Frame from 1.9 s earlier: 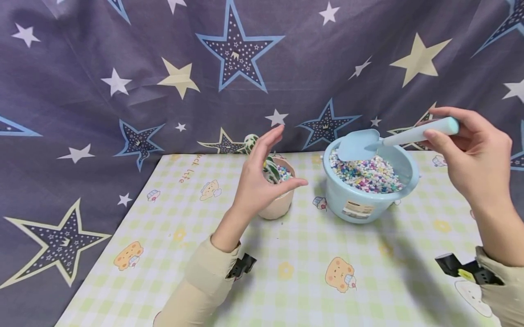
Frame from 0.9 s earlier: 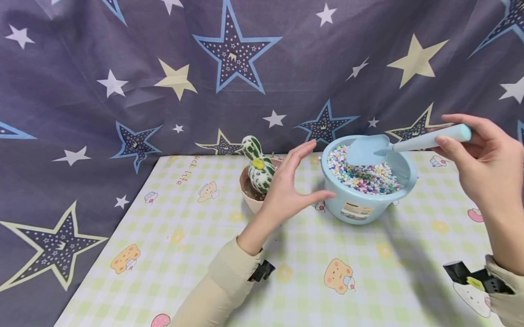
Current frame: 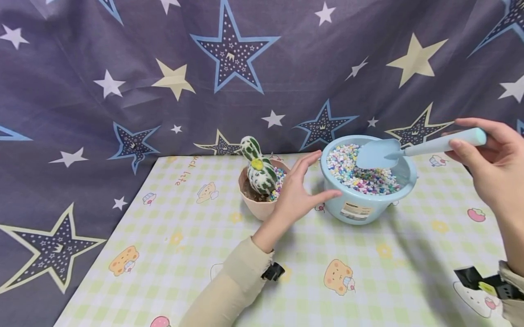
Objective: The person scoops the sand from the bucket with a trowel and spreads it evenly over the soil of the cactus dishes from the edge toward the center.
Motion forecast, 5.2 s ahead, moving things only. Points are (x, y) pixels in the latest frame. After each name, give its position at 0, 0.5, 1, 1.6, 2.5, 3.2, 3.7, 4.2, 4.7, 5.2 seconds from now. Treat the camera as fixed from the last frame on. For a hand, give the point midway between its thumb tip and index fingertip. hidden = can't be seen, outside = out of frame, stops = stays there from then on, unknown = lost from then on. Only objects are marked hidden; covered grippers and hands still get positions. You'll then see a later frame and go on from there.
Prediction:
light blue plastic trowel: (413, 151) (421, 153) (428, 155) (428, 162) (394, 176) (395, 179) (400, 179) (404, 176) (404, 171) (399, 164)
right hand: (444, 131) (453, 131) (463, 131) (454, 129) (412, 165) (415, 169) (428, 173) (434, 173) (437, 167) (434, 159)

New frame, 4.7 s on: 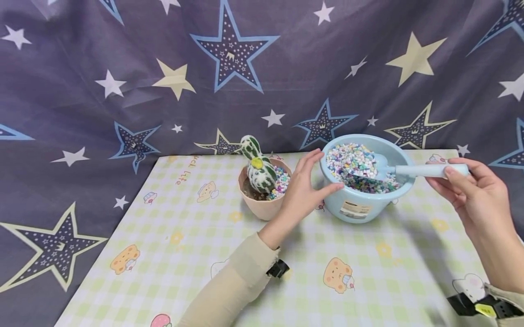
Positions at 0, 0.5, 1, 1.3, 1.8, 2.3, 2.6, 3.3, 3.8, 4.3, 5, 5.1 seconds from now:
light blue plastic trowel: (403, 170) (399, 163) (387, 159) (377, 157) (359, 157) (344, 157) (338, 158) (328, 162) (325, 165) (320, 166) stops
left hand: (324, 167) (318, 161) (302, 155) (286, 153) (246, 147) (222, 151) (221, 159) (241, 177) (245, 182) stops
right hand: (436, 165) (433, 158) (420, 153) (408, 150) (388, 148) (371, 146) (366, 146) (354, 147) (349, 148) (342, 148) (337, 148) (336, 148)

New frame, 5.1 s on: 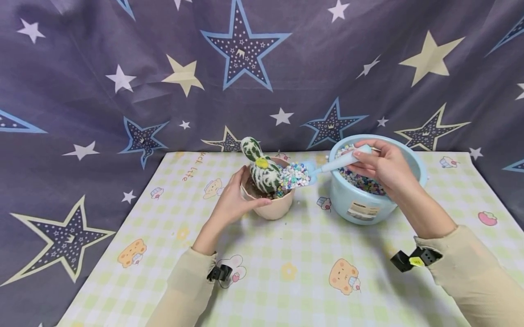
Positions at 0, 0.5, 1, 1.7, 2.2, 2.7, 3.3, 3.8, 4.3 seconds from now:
light blue plastic trowel: (325, 168) (322, 169) (322, 169) (321, 168) (321, 165) (319, 165) stops
right hand: (346, 149) (343, 149) (341, 149) (338, 146) (338, 144) (336, 143) (332, 143) (327, 139) (325, 140)

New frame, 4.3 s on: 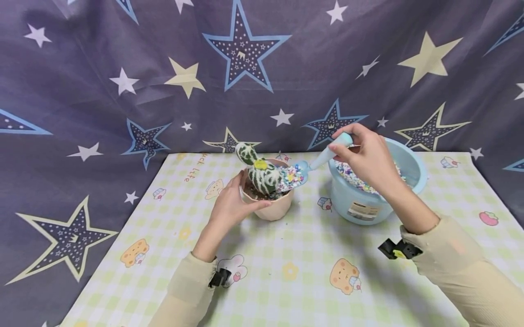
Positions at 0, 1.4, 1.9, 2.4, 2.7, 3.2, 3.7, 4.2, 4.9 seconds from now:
right hand: (324, 143) (318, 143) (318, 143) (320, 143) (319, 143) (315, 144) stops

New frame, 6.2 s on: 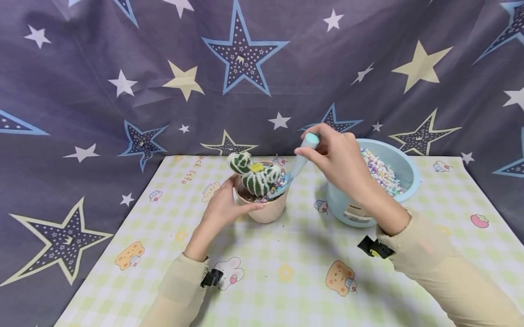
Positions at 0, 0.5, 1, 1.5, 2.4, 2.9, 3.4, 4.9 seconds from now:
light blue plastic trowel: (293, 172) (304, 161) (325, 153) (345, 148) (371, 152) (377, 154) (384, 155) (402, 155)
left hand: (244, 186) (244, 186) (237, 179) (230, 162) (241, 151) (251, 151) (265, 151) (302, 163)
right hand: (294, 144) (305, 137) (335, 129) (362, 127) (390, 132) (398, 134) (408, 135) (432, 134)

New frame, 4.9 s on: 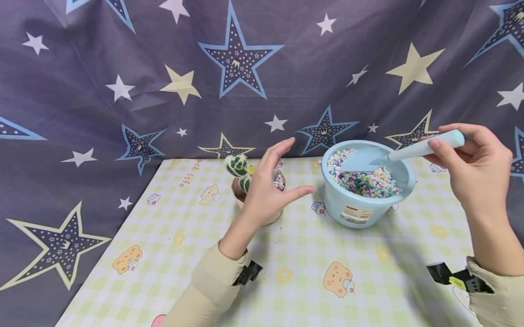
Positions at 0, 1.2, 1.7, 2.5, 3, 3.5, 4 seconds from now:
light blue plastic trowel: (396, 155) (401, 157) (402, 157) (407, 159) (411, 159) (420, 157) (429, 161)
left hand: (297, 165) (318, 172) (323, 175) stops
right hand: (424, 135) (429, 137) (430, 138) (435, 139) (441, 139) (450, 133) (455, 126)

